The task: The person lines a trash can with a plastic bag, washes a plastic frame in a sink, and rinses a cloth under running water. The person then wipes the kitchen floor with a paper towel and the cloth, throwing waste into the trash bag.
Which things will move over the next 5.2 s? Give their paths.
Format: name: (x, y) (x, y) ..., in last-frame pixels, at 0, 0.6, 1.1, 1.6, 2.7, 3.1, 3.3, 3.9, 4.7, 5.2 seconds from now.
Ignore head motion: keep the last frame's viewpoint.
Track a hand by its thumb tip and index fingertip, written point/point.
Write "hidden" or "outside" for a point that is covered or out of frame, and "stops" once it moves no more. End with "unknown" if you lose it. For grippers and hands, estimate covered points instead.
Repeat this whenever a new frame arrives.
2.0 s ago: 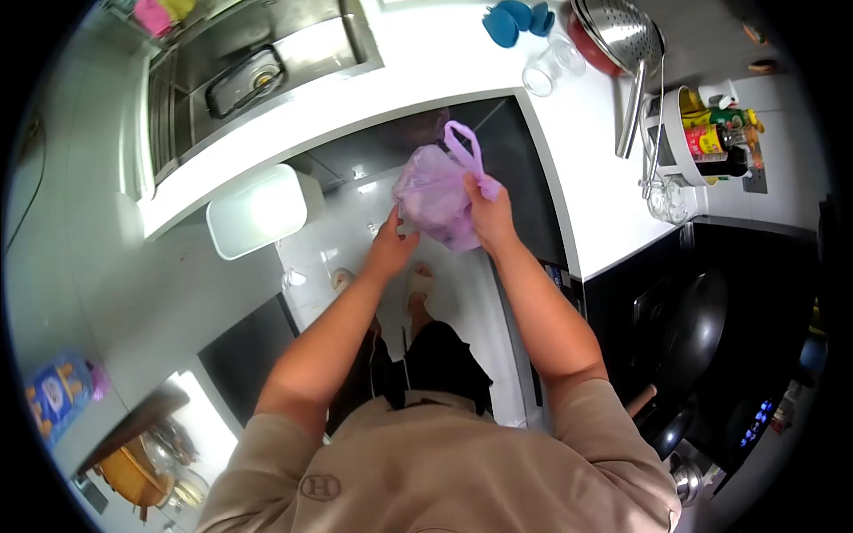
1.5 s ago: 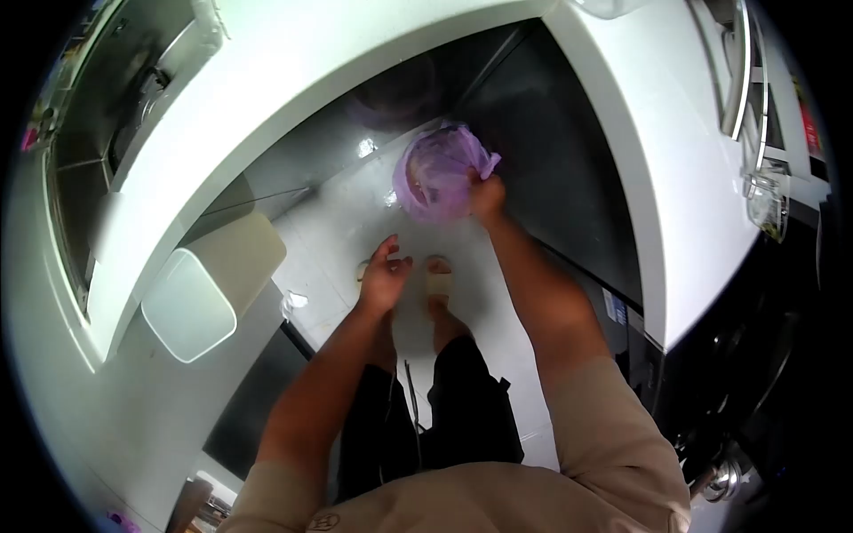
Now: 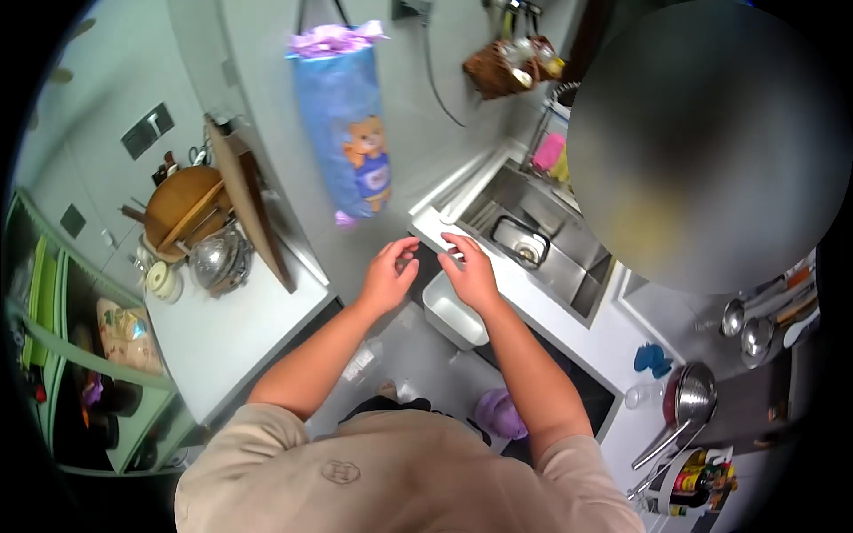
purple bag with Dream lettering: (345, 217) (340, 235) (395, 287) (463, 308) (428, 304) (413, 317) (408, 323) (414, 292) (494, 374) (492, 369)
left hand: (415, 262)/(416, 240) (329, 285)/(329, 274) (397, 286)/(383, 276) (451, 344)/(439, 335) (396, 284)/(397, 277) (373, 265)/(376, 265) (383, 281)/(386, 279) (363, 259)/(377, 259) (510, 338)/(504, 326) (495, 308)/(469, 319)
right hand: (442, 257)/(445, 236) (346, 249)/(354, 250) (399, 335)/(406, 334) (460, 308)/(455, 300) (468, 318)/(484, 317) (498, 352)/(505, 336) (466, 344)/(491, 306) (436, 336)/(434, 326) (551, 330)/(539, 316) (521, 353)/(512, 350)

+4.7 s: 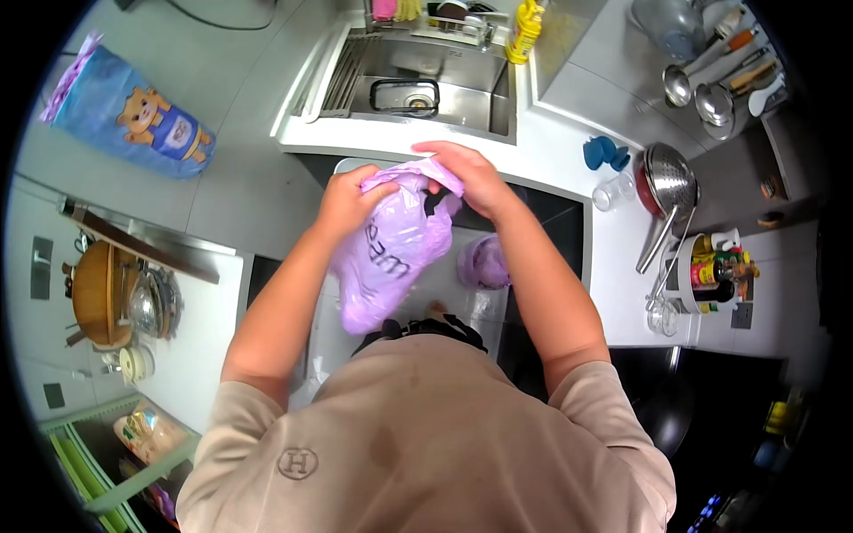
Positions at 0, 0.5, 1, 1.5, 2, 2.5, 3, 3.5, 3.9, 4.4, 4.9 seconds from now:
purple bag with Dream lettering: (392, 243) (388, 237) (373, 216) (384, 232) (391, 242) (387, 229) (381, 226) (378, 204) (379, 236) (368, 227) (369, 208)
left hand: (397, 191)/(386, 183) (360, 170)/(346, 196) (332, 181)/(325, 178) (369, 205)/(379, 216) (367, 203)/(375, 210) (370, 203)/(375, 209) (369, 203)/(377, 213) (372, 204)/(372, 215) (364, 211)/(364, 223) (352, 209)/(353, 223) (314, 206)/(314, 214)
right hand: (432, 161)/(415, 152) (415, 202)/(406, 204) (388, 199)/(388, 204) (382, 199)/(386, 207) (372, 200)/(377, 208) (376, 213)/(384, 211) (379, 207)/(384, 207) (378, 214)/(389, 215) (376, 219)/(386, 217) (382, 211)/(388, 212) (419, 168)/(418, 175)

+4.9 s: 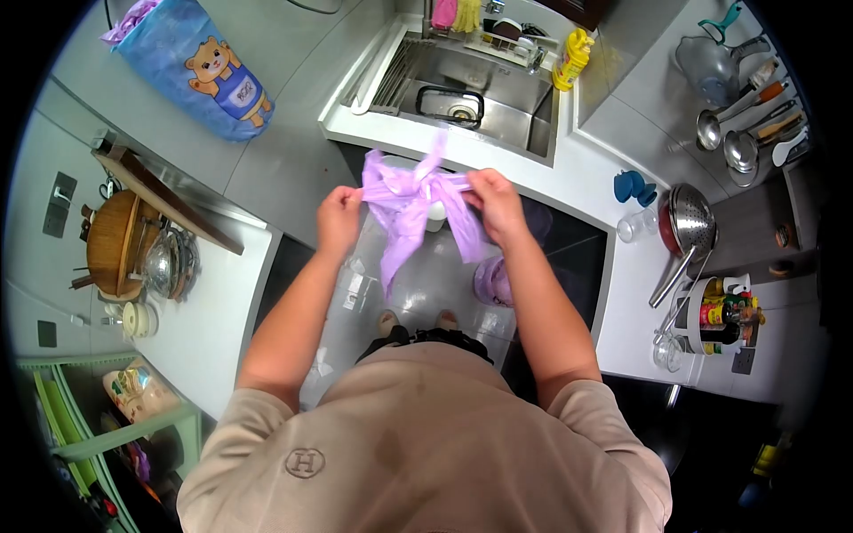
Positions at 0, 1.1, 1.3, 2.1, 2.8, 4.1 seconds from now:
purple bag with Dream lettering: (414, 203) (405, 225) (409, 227) (407, 65) (385, 192) (406, 223)
left hand: (360, 192)/(358, 200) (381, 198)/(374, 181) (349, 175)/(343, 170) (337, 146)/(332, 140) (324, 198)/(331, 196) (413, 206)/(407, 202)
right hand: (470, 172)/(467, 178) (422, 189)/(436, 180) (481, 208)/(488, 186) (492, 147)/(486, 124) (460, 183)/(453, 170) (422, 200)/(426, 193)

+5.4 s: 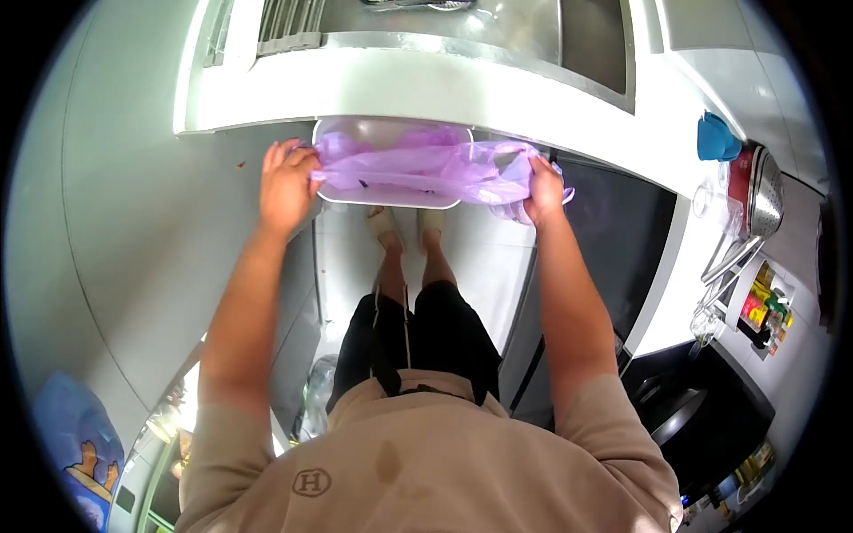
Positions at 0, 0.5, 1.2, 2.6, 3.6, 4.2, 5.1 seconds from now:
purple bag with Dream lettering: (413, 169) (414, 166) (403, 179) (390, 167) (387, 159) (384, 161) (395, 167)
left hand: (325, 176)/(315, 169) (352, 210)/(350, 184) (356, 237)/(358, 223) (304, 136)/(307, 139) (305, 165)/(304, 164) (338, 179)/(317, 158) (301, 169)/(334, 167)
right hand: (529, 155)/(520, 150) (510, 199)/(506, 180) (447, 242)/(446, 236) (471, 134)/(470, 132) (400, 203)/(389, 192) (373, 138)/(377, 131) (453, 226)/(448, 215)

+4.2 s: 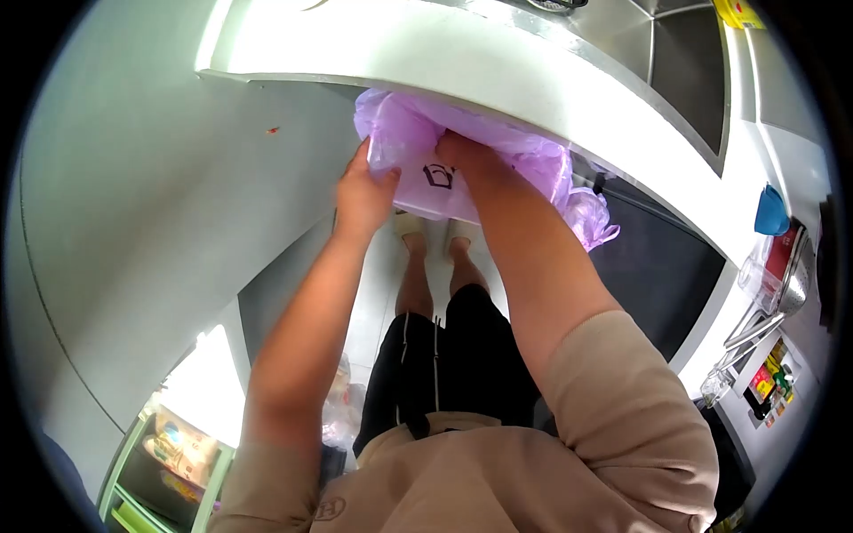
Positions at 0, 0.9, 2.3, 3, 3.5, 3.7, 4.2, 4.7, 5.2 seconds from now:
purple bag with Dream lettering: (446, 160) (464, 171) (450, 167) (447, 170) (395, 153) (388, 150) (427, 164) stops
left hand: (394, 171)/(372, 140) (352, 150)/(389, 155) (388, 167)/(371, 165) (385, 171)/(386, 156) (315, 160)/(318, 158) (302, 154)/(279, 142) outside outside unknown
right hand: (434, 130)/(439, 123) (521, 255)/(520, 243) (442, 173)/(444, 164) (449, 174)/(449, 162) (465, 179)/(477, 162) (468, 179)/(487, 166) (678, 4)/outside (582, 2)/(579, 2) outside

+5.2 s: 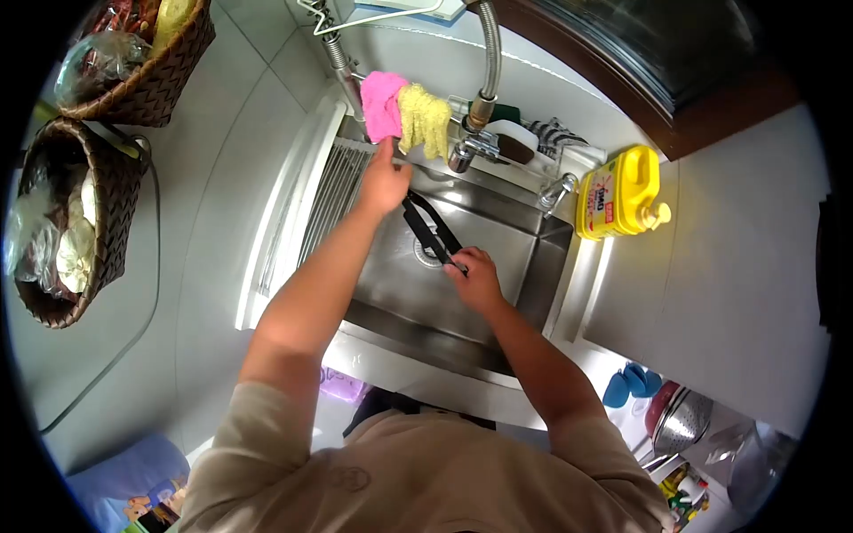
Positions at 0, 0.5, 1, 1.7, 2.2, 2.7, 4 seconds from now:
black rectangular plastic frame: (433, 232) (437, 249) (426, 211) (424, 214) (422, 222) (417, 224) (407, 219)
left hand: (404, 165)/(394, 144) (404, 182)/(392, 159) (402, 221)/(416, 217) (387, 222)/(383, 209) (386, 244)/(384, 234) (373, 246)/(376, 241) (375, 233)/(372, 218)
right hand: (448, 267)/(453, 261) (454, 247)/(449, 257) (422, 182)/(414, 191) (459, 179)/(462, 175) (438, 196)/(441, 189) (472, 206)/(465, 180) (458, 210)/(464, 192)

